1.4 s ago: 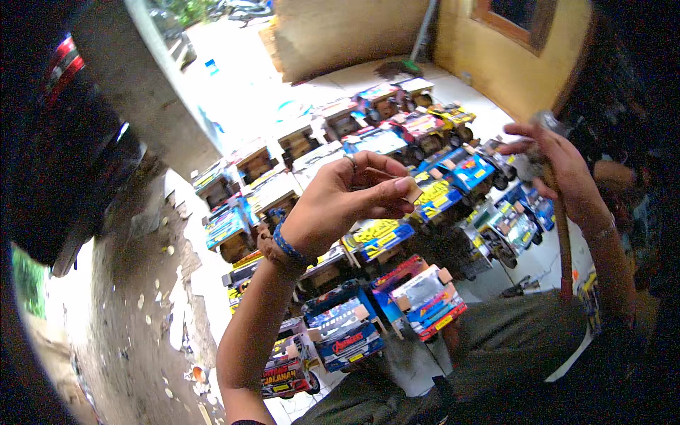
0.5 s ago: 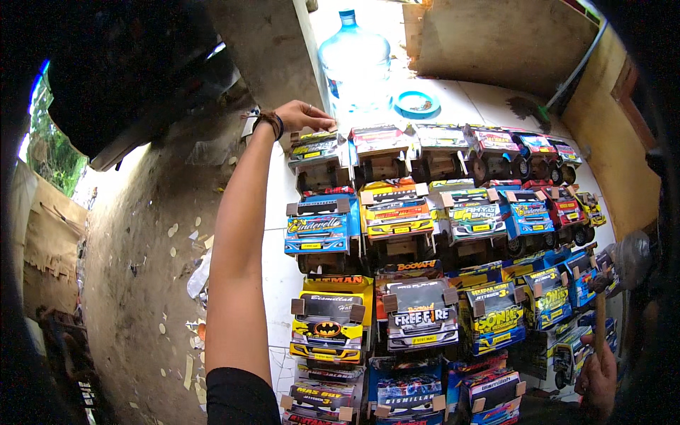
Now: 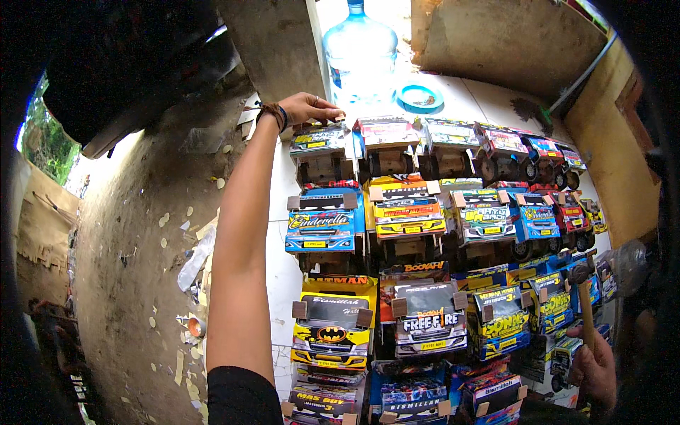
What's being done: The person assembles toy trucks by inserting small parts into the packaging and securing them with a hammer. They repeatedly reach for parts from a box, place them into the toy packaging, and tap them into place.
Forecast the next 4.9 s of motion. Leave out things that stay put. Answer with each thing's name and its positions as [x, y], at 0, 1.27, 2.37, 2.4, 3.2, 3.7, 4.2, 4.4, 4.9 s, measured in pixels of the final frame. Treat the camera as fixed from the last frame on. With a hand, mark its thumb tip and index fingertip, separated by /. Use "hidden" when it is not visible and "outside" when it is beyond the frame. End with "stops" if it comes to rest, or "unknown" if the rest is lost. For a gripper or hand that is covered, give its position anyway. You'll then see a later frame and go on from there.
wooden-handled hammer: [586, 310] [384, 119] [351, 121] [351, 121] [349, 124] [345, 109] [346, 112] [346, 100] [344, 109]
right hand: [585, 344]/[576, 334] [392, 131]/[399, 137] [364, 135]/[353, 115] [364, 135]/[351, 114] [361, 136]/[348, 120] [364, 127]/[349, 103] [363, 130]/[349, 119] [361, 112]/[348, 100] [363, 115]/[349, 107]

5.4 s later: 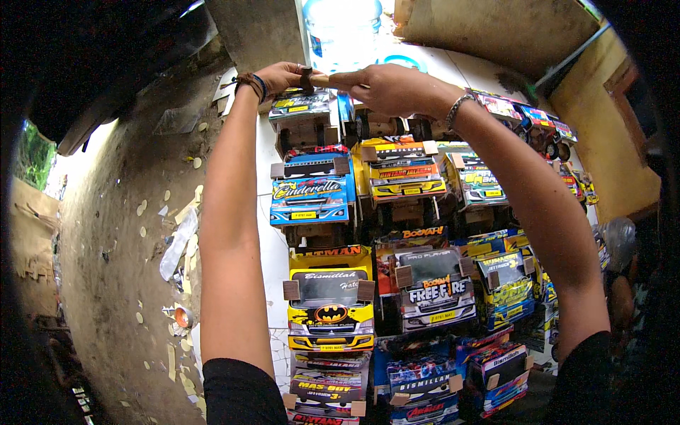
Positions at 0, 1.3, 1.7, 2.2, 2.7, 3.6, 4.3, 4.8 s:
wooden-handled hammer: [330, 81] [427, 71] [509, 114] [547, 161] [337, 83] [325, 60] [554, 136] [639, 343]
left hand: [316, 80]/[322, 78] [325, 79]/[318, 81] [323, 82]/[316, 84] [309, 68]/[302, 69] [291, 54]/[291, 68] [283, 49]/[298, 82] [319, 67]/[310, 81] [285, 65]/[284, 64]
right hand: [350, 88]/[333, 81] [454, 104]/[433, 67] [539, 161]/[521, 119] [561, 208]/[551, 157] [352, 97]/[339, 79] [343, 83]/[330, 63] [579, 193]/[569, 143] [616, 365]/[637, 336]

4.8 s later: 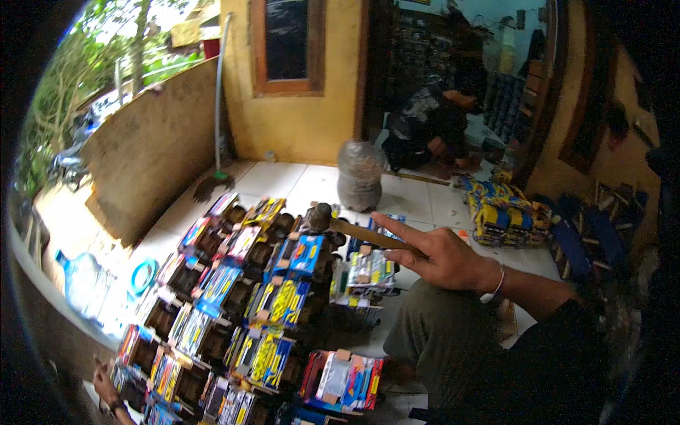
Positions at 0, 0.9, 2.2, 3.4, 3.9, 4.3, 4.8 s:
wooden-handled hammer: [367, 234] [505, 233] [513, 306] [506, 310] [511, 310] stops
left hand: [99, 361]/[98, 358] [116, 226]/[129, 216] [183, 301]/[183, 285] [205, 309]/[203, 299] [202, 311]/[200, 301] stops
right hand: [400, 254]/[386, 213] [496, 243]/[500, 235] [496, 309]/[498, 309] [492, 307]/[497, 306] [449, 324]/[448, 327] [433, 311]/[434, 307] [424, 306]/[428, 304]

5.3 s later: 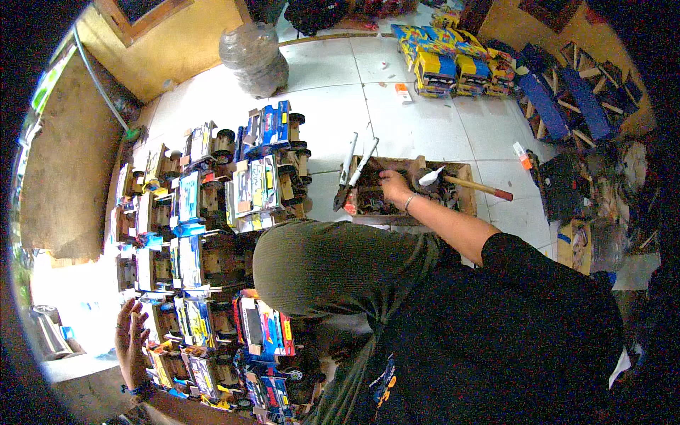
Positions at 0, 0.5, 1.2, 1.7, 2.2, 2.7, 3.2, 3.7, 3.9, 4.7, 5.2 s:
wooden-handled hammer: [470, 185] [470, 185] [470, 185] [470, 185] [470, 185] [470, 185] [470, 185] [470, 185] [470, 185] [474, 170] [346, 197]
small square wooden piece: hidden hidden hidden [364, 203] [254, 234] [227, 229] [226, 217] [276, 202] [230, 188] [86, 346] [107, 386]
left hand: [132, 317]/[130, 300] [133, 315]/[131, 299] [134, 312]/[133, 296] [149, 292]/[145, 274] [242, 248]/[244, 215] [236, 246]/[232, 205] [221, 230]/[222, 199] [272, 216]/[269, 187] [228, 196]/[230, 170] [88, 351]/[86, 345] [107, 388]/[104, 384]
right hand: [378, 180]/[377, 178] [379, 195]/[383, 194] [388, 192]/[388, 188] [369, 199]/[361, 188] [285, 233]/[256, 215] [260, 218]/[238, 181] [252, 231]/[268, 236] [299, 213]/[316, 227] [347, 156]/[326, 155] [480, 168]/[486, 166] [346, 7]/[339, 11]

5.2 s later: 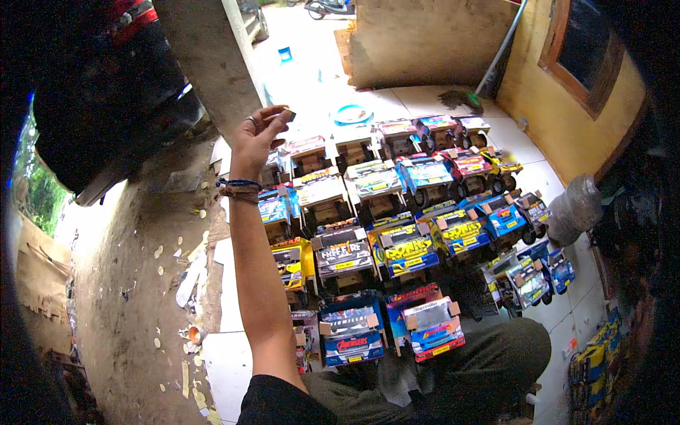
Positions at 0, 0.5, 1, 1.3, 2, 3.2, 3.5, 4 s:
wooden-handled hammer: [535, 356] [494, 190] [457, 183] [427, 173] [350, 121] [319, 121] [318, 121] [321, 130]
small square wooden piece: [287, 115] [303, 127] [315, 135] [320, 135] [321, 135] [324, 133] [324, 132] hidden
left hand: [286, 115]/[284, 109] [303, 125]/[303, 125] [313, 132]/[312, 134] [317, 131]/[318, 134] [318, 132]/[319, 136] [316, 134]/[315, 138] [318, 134]/[314, 139] [321, 128]/[320, 136]
right hand: [638, 302]/[635, 295] [492, 190]/[480, 197] [446, 175]/[442, 187] [420, 166]/[413, 178] [358, 133]/[357, 127] [338, 138]/[321, 120] stops

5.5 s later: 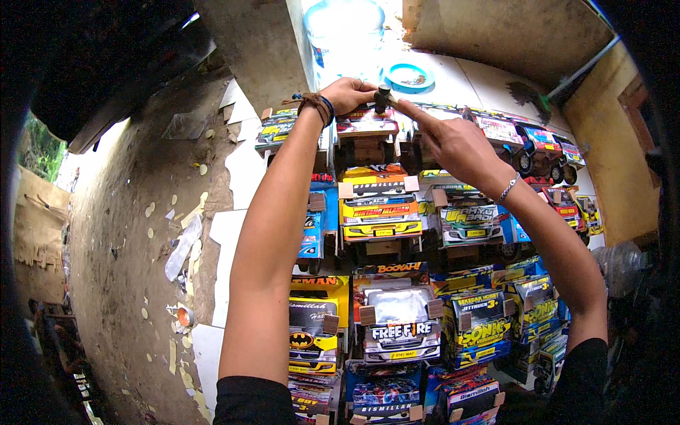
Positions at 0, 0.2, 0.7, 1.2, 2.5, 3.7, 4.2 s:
wooden-handled hammer: [402, 107] [400, 90] [596, 132] hidden outside hidden hidden
left hand: [384, 95]/[379, 100] [381, 94]/[382, 94] [386, 95]/[383, 95] [332, 62]/[335, 63] [366, 69]/[357, 74] unknown
right hand: [423, 129]/[400, 90] [424, 119]/[404, 83] [611, 173]/[614, 127] unknown

